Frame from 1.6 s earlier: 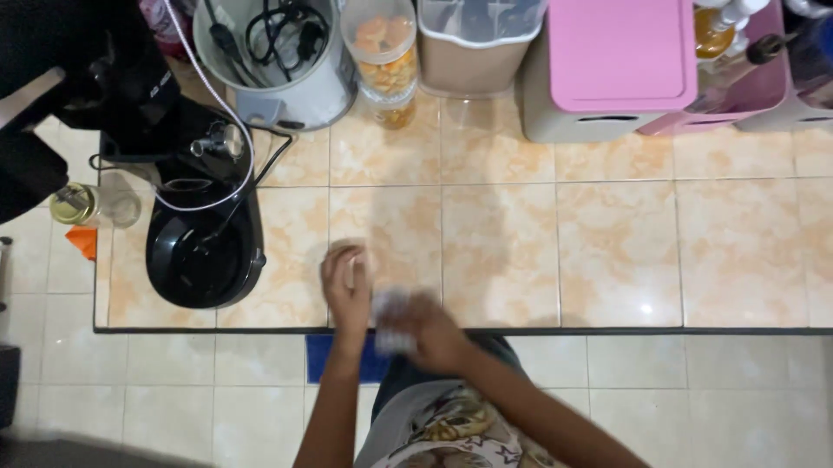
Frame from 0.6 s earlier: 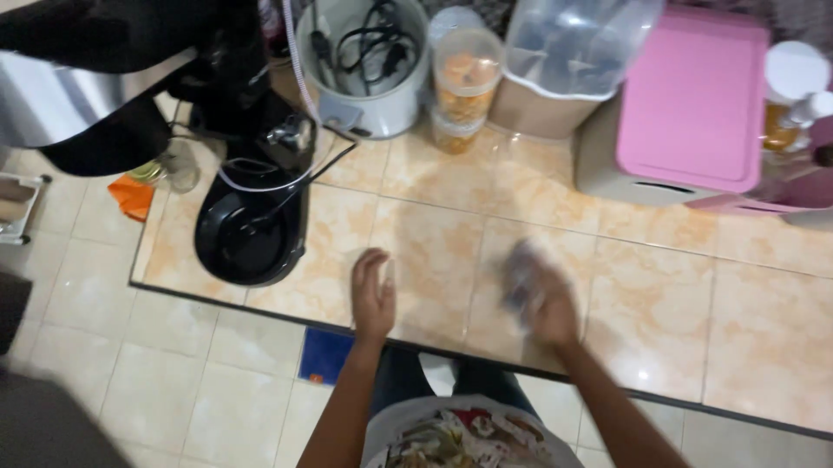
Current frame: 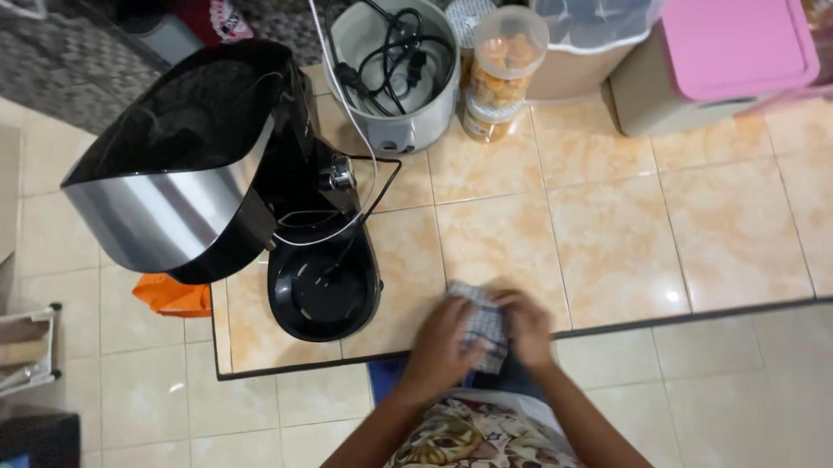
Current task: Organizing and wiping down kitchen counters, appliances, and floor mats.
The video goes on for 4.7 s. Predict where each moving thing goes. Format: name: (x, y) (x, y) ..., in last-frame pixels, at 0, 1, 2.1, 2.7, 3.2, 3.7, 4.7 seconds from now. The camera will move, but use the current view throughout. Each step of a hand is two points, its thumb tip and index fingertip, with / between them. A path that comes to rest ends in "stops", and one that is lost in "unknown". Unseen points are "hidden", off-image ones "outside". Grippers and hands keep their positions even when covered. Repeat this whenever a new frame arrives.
blue and white checked cloth: (479, 325) (445, 260) (428, 278) (415, 201) (493, 206) (487, 204) (478, 199)
snack jar with translucent lid: (505, 56) (505, 56) (477, 81) (469, 91) (512, 145) (496, 139) (666, 143)
short jar with patterned white lid: (491, 114) (491, 114) (472, 130) (469, 132) (622, 184) (619, 167) (619, 167)
left hand: (489, 344)/(472, 302) (443, 284)/(464, 256) (434, 308)/(443, 264) (432, 224)/(427, 183) (499, 236)/(515, 193) (492, 235)/(509, 196) (486, 229)/(497, 190)
right hand: (517, 307)/(500, 306) (579, 265)/(581, 249) (444, 132)/(492, 102) (447, 143)/(487, 107) (589, 202)/(655, 174) (487, 160)/(510, 103) (490, 144)/(530, 85)

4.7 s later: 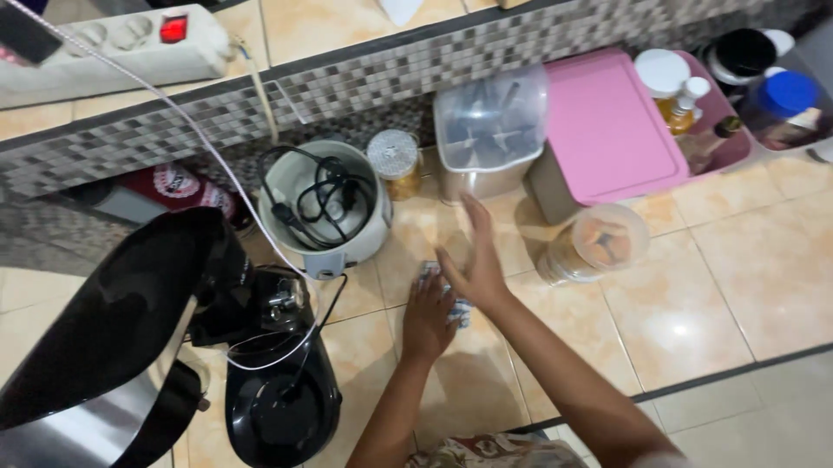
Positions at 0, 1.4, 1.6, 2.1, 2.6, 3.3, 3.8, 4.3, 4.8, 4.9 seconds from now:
blue and white checked cloth: (442, 292) (421, 194) (416, 170) (411, 191) (437, 253) (405, 277) (392, 348) (380, 349) (373, 347) (376, 342)
taller jar of yellow snacks with patterned white lid: (396, 161) (521, 295) (521, 290) (518, 290) (510, 277) (496, 287) (500, 306) stops
pale rice cooker with black cord inside: (324, 205) (324, 205) (324, 205) (324, 205) (324, 205) (324, 205) (317, 197) (387, 257) (453, 338) (461, 352)
left hand: (456, 321)/(458, 283) (440, 206)/(426, 174) (430, 176)/(414, 149) (427, 201)/(400, 177) (451, 271)/(446, 238) (420, 297)/(401, 261) (409, 376)/(393, 334) (396, 373)/(383, 340) (386, 367)/(380, 333) (385, 363)/(375, 329)
right hand: (441, 250)/(466, 198) (510, 333)/(526, 274) (509, 331)/(525, 273) (506, 330)/(520, 270) (486, 308)/(504, 254) (479, 313)/(499, 257) (347, 245)/(342, 224) (416, 318)/(419, 301) (485, 410)/(487, 391) (498, 426)/(500, 403)

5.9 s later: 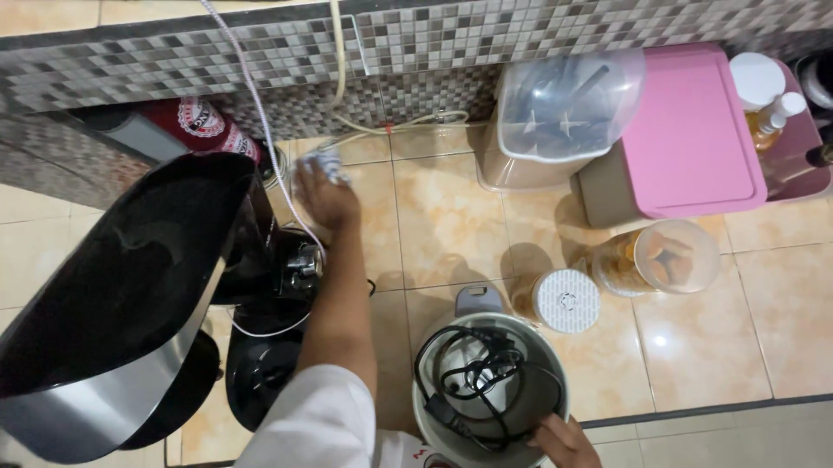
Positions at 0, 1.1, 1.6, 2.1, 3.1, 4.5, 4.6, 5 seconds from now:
blue and white checked cloth: (321, 169) (326, 193) (374, 278) (376, 310) (364, 313) (376, 319) (374, 318) (368, 323)
snack jar with translucent lid: (665, 257) (665, 257) (665, 257) (665, 257) (665, 257) (431, 123) (425, 106) (404, 106)
short jar with patterned white lid: (621, 265) (621, 265) (621, 265) (621, 265) (621, 265) (430, 165) (424, 153) (408, 139)
pale rice cooker with black cord inside: (491, 387) (481, 373) (455, 297) (354, 182) (322, 168) stops
left hand: (340, 179)/(315, 156) (345, 205)/(323, 185) (372, 303)/(369, 272) (381, 343)/(370, 304) (381, 345)/(370, 305) (387, 347)/(376, 308) (385, 347)/(375, 309) (382, 355)/(370, 313)
right hand: (541, 433)/(533, 422) (522, 450)/(523, 426) (464, 378)/(475, 355) (366, 254)/(375, 227) (604, 273)/(665, 250) (411, 176)/(454, 152) (404, 164)/(450, 141) (393, 160)/(433, 120)

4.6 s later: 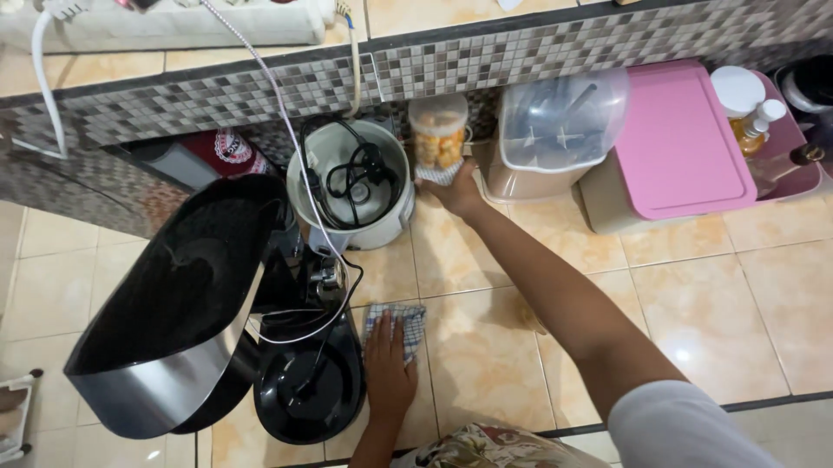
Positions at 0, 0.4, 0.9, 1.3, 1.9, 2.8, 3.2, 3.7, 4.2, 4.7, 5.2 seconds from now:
blue and white checked cloth: (396, 330) (388, 332) (388, 330) (391, 327) (386, 331) (391, 333) (408, 325) (527, 284) stops
snack jar with translucent lid: (439, 127) (418, 128) (415, 121) stops
short jar with patterned white lid: (439, 170) (422, 158) (427, 165) stops
taller jar of yellow snacks with patterned white lid: (531, 315) (531, 315) (531, 315) (532, 286) (458, 182) (463, 153) (481, 154) stops
beige cutlery holder with clear cover: (557, 130) (557, 130) (557, 130) (557, 130) (557, 130) (557, 130) (557, 130) (557, 130) (586, 120) (564, 133) (564, 133)
left hand: (408, 357)/(397, 320) (406, 365)/(393, 323) (399, 361)/(387, 322) (402, 358)/(389, 318) (400, 361)/(392, 319) (409, 360)/(396, 321) (416, 352)/(404, 312) (495, 229)/(479, 205) (514, 186)/(473, 164) (527, 192)/(482, 177) (506, 201)/(476, 183)
right hand: (420, 182)/(462, 159) (410, 179)/(446, 140) (447, 300)/(470, 243) (502, 305)/(552, 271) (445, 209)/(476, 200) (455, 190)/(479, 182) (479, 312)/(488, 290) (580, 223)/(598, 208) (593, 160)/(592, 158) (644, 210)/(644, 220) (626, 215)/(576, 207)

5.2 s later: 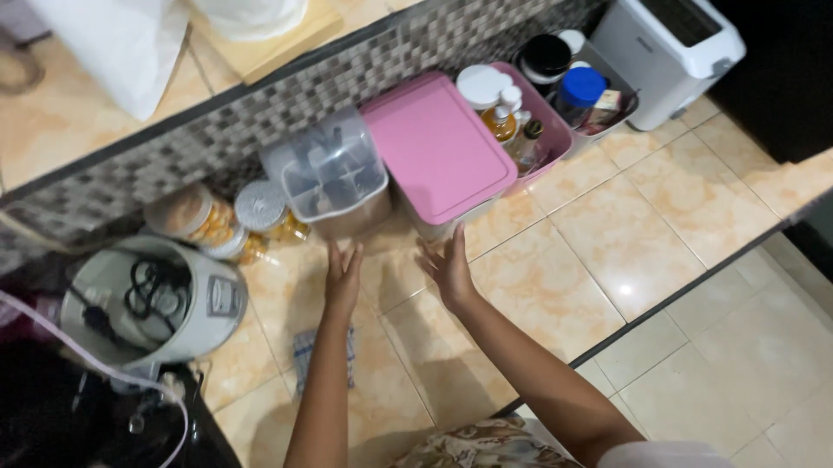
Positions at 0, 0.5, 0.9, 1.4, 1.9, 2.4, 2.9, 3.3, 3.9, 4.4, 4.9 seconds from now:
blue and white checked cloth: (321, 359) (436, 334) (481, 343) outside (549, 328) outside (588, 323) outside outside outside (438, 409)
left hand: (358, 250)/(332, 238) (444, 332)/(423, 304) (401, 390)/(400, 371) outside outside (367, 456)/(365, 438) outside/(476, 428) outside outside outside outside/(403, 440)
right hand: (466, 229)/(431, 231) (464, 337)/(474, 306) (473, 333)/(494, 294) outside/(263, 453) (540, 306)/(558, 287) outside (555, 306)/(589, 289) outside/(324, 464) outside outside/(305, 423) (434, 441)/(424, 396)

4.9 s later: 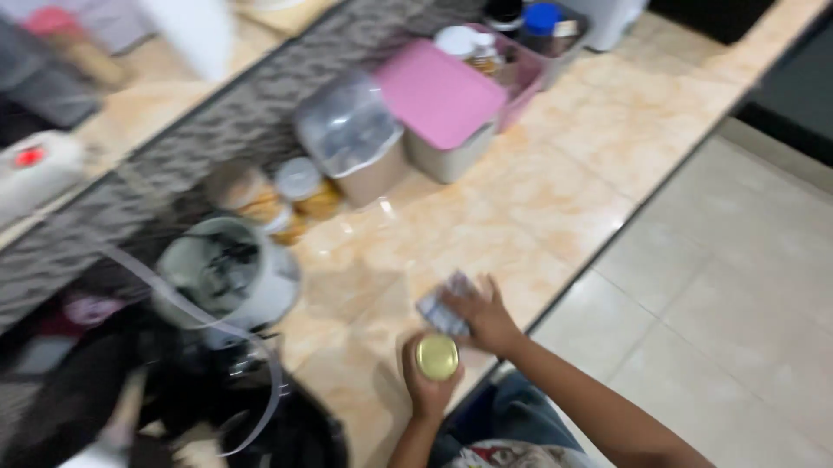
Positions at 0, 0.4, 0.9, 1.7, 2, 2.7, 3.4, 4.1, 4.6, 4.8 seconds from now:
blue and white checked cloth: (449, 306) (488, 270) (479, 254) (518, 194) (519, 194) (523, 191) (530, 180) (594, 205) (611, 128) (600, 150)
glass jar with gold lid: (436, 358) (542, 280) (588, 241) (549, 53) (538, 62) (532, 66) (539, 73) stops
left hand: (461, 363)/(425, 336) (567, 292)/(523, 268) (517, 261)/(488, 234) (553, 202)/(526, 183) (555, 200)/(527, 183) (559, 196)/(531, 180) (573, 187)/(533, 163) (590, 194)/(580, 181) (608, 169)/(591, 153) (610, 160)/(589, 146)
right hand: (454, 341)/(437, 304) (557, 314)/(549, 254) (572, 266)/(586, 222) (541, 77)/(552, 31) (537, 86)/(538, 38) (528, 91)/(531, 46) (580, 169)/(571, 154) (591, 212)/(576, 203) (602, 153)/(605, 117) (606, 165)/(586, 144)

